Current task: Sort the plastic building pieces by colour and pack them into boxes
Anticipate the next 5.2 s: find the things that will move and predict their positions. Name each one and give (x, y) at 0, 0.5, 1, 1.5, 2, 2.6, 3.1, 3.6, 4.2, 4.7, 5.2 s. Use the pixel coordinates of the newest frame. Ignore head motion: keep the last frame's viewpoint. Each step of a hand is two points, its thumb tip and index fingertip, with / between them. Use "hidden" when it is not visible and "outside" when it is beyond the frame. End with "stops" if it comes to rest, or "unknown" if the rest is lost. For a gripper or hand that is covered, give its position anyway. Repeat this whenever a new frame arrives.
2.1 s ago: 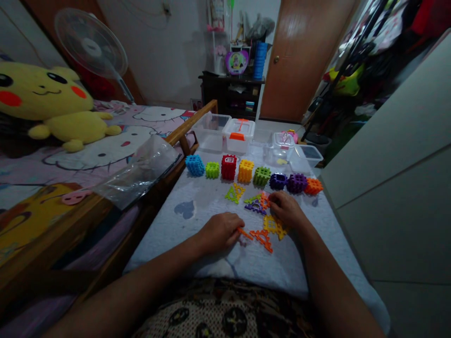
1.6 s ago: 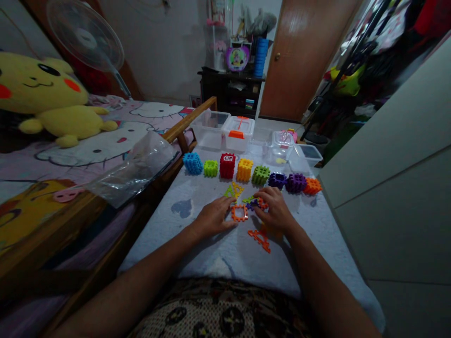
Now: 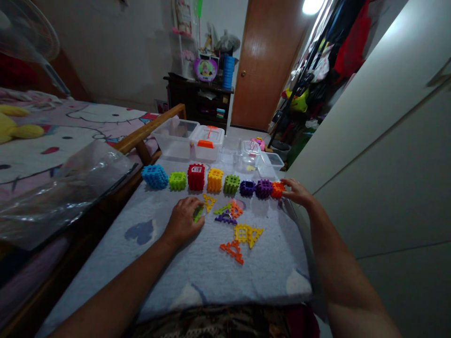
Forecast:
yellow square building piece: (242, 233) (240, 233) (241, 219) (242, 215) (241, 195) (216, 172) stops
left hand: (202, 216)/(204, 207) (198, 213)/(202, 205) (194, 211)/(201, 203) (195, 212)/(202, 204) (196, 213)/(202, 207) (197, 214)/(201, 208) (199, 218)/(199, 204) (197, 218)/(202, 203) (198, 214)/(205, 206) (188, 221)/(196, 212) (192, 218)/(198, 217)
right hand: (281, 193)/(279, 183) (246, 240)/(242, 226) (244, 223)/(239, 223) (240, 224)/(243, 210) (238, 204)/(239, 191) (217, 179)/(218, 168) (235, 194)/(233, 186) (241, 207)/(237, 203) (231, 216)/(222, 212) (233, 217)/(224, 213) (234, 213)/(230, 211)

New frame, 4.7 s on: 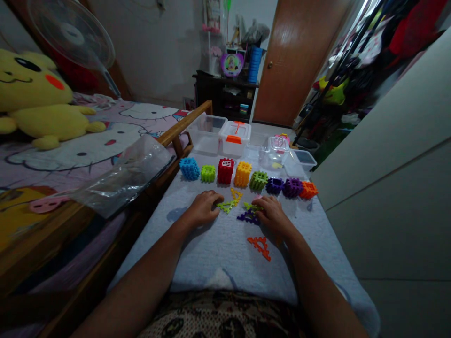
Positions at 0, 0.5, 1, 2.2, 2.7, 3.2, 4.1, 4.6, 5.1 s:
lime green triangle piece: (225, 207) (229, 211) (231, 211) (232, 216) (231, 214) (233, 215) (209, 195) (209, 166) (208, 169)
lime green triangle piece: (251, 207) (255, 203) (236, 212) (234, 213) (233, 212) (235, 213) (211, 193) (210, 164) (209, 167)
left hand: (218, 210)/(224, 203) (221, 208)/(227, 208) (223, 211)/(235, 199) (224, 213)/(228, 211) (225, 213)/(226, 212) (226, 213)/(227, 212) (203, 199)/(205, 197) (205, 170)/(204, 171) (205, 171)/(202, 170)
right hand: (260, 212)/(251, 207) (261, 208)/(257, 206) (243, 213)/(238, 210) (242, 217)/(239, 212) (241, 212)/(237, 207) (241, 212)/(239, 209) (247, 210)/(243, 201) (249, 210)/(244, 207) (259, 204)/(254, 201)

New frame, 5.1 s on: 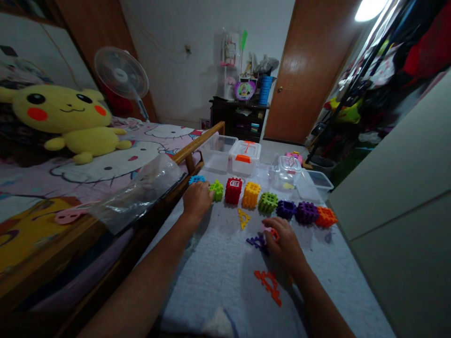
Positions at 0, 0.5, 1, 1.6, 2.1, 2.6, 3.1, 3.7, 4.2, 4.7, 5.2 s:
dark purple triangle piece: (258, 242) (258, 243) (255, 233) (288, 209) (287, 205) stops
orange triangle piece: (269, 284) (269, 284) (269, 284) (269, 284) (269, 284) (269, 284) (269, 284) (268, 279) (256, 249) (254, 250) (254, 245)
orange triangle piece: (274, 234) (274, 234) (274, 234) (274, 234) (274, 234) (274, 234) (274, 234) (274, 234) (273, 236) (275, 238) (259, 243)
left hand: (212, 190)/(210, 189) (250, 246)/(251, 244) (245, 236)/(245, 235) (246, 227)/(252, 220) (244, 237)/(252, 233) (243, 239)/(251, 235) (250, 249)/(254, 243) (263, 273)/(260, 271) (246, 244)/(248, 247) (247, 254)/(250, 246) (252, 254)/(247, 243)
right hand: (268, 230)/(262, 226) (266, 248)/(261, 240) (265, 242)/(264, 240) (286, 219)/(287, 220) (288, 209)/(290, 217) (297, 221)/(295, 218) (295, 223)/(292, 214) (292, 234)/(287, 234) (273, 241)/(271, 230) (276, 241)/(276, 235) (261, 250)/(258, 244)

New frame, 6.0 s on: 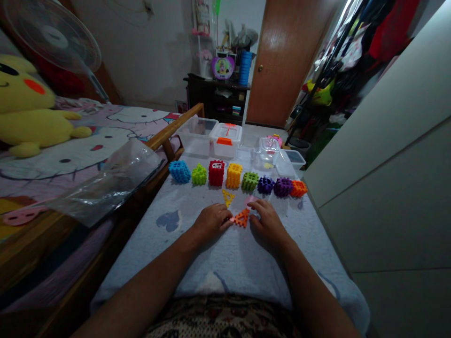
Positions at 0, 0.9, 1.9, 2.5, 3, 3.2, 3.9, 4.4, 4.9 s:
orange triangle piece: (240, 220) (241, 222) (307, 183) (301, 186) stops
orange triangle piece: (243, 217) (243, 219) (306, 180) (300, 184) stops
yellow triangle piece: (228, 198) (228, 198) (228, 198) (228, 198) (228, 200) (231, 209) (232, 209) (227, 215) (225, 214)
yellow triangle piece: (271, 235) (271, 235) (271, 235) (271, 235) (271, 233) (264, 229) (254, 219) (245, 216) (229, 215)
left hand: (233, 221)/(231, 222) (232, 222)/(232, 221) (229, 215)/(234, 212) (227, 212)/(232, 209) (225, 210)/(228, 205) (228, 214)/(230, 212) (222, 209)/(228, 208) (222, 221)/(226, 207) (221, 214)/(223, 213)
right hand: (251, 216)/(245, 210) (249, 215)/(245, 215) (312, 190)/(311, 190) (309, 193)/(309, 194) (276, 237)/(270, 232) (270, 234)/(265, 229) (257, 225)/(255, 218) (251, 219)/(245, 213) (236, 216)/(228, 209)

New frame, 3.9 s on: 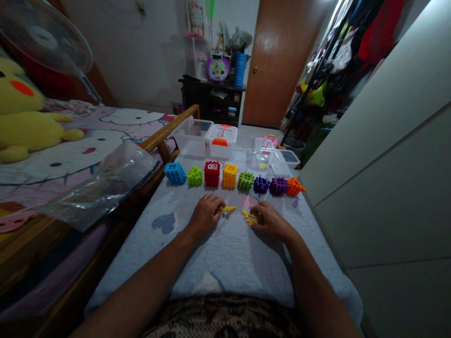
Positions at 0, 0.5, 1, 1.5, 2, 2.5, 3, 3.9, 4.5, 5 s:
yellow triangle piece: (228, 209) (224, 215) (222, 214) (224, 216) (224, 216) (227, 186) (233, 165) stops
yellow triangle piece: (249, 218) (241, 215) (226, 215) (227, 214) (227, 215) (229, 184) (235, 163) stops
left hand: (219, 210)/(224, 209) (218, 221)/(222, 207) (217, 214)/(219, 213) (217, 216)/(221, 215) (216, 216)/(219, 216) (219, 191)/(220, 189) (229, 169)/(226, 167) (250, 189)/(252, 188) (278, 168)/(282, 158) unknown
right hand: (253, 224)/(251, 218) (247, 219)/(241, 213) (232, 216)/(224, 209) (234, 211)/(228, 210) (235, 210)/(230, 211) (245, 205)/(237, 202) (244, 208)/(236, 205) (255, 201)/(247, 200) (296, 168)/(293, 157) (301, 168)/(293, 161)

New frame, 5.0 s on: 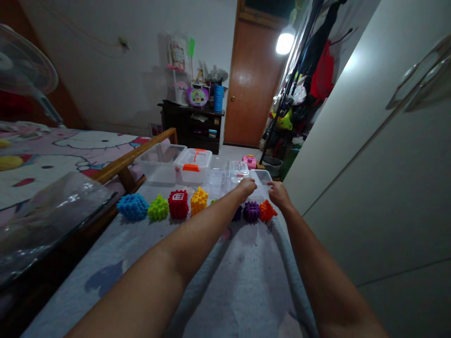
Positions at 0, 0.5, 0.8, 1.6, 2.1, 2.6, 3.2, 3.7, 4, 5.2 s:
small clear plastic box: (261, 183) (246, 226) (223, 248) (223, 252) stops
stack of orange square pieces: (266, 213) (266, 213) (266, 213) (266, 212) (265, 211) (265, 211) (265, 210) (265, 205) (227, 238) (217, 250)
right hand: (272, 191)/(266, 184) (266, 231)/(260, 226) (244, 267)/(235, 258) (265, 221)/(265, 194) (264, 221)/(260, 197) (264, 219)/(260, 203) (265, 219)/(262, 208) (263, 215)/(258, 201) (227, 254)/(218, 233) (217, 255)/(216, 246)

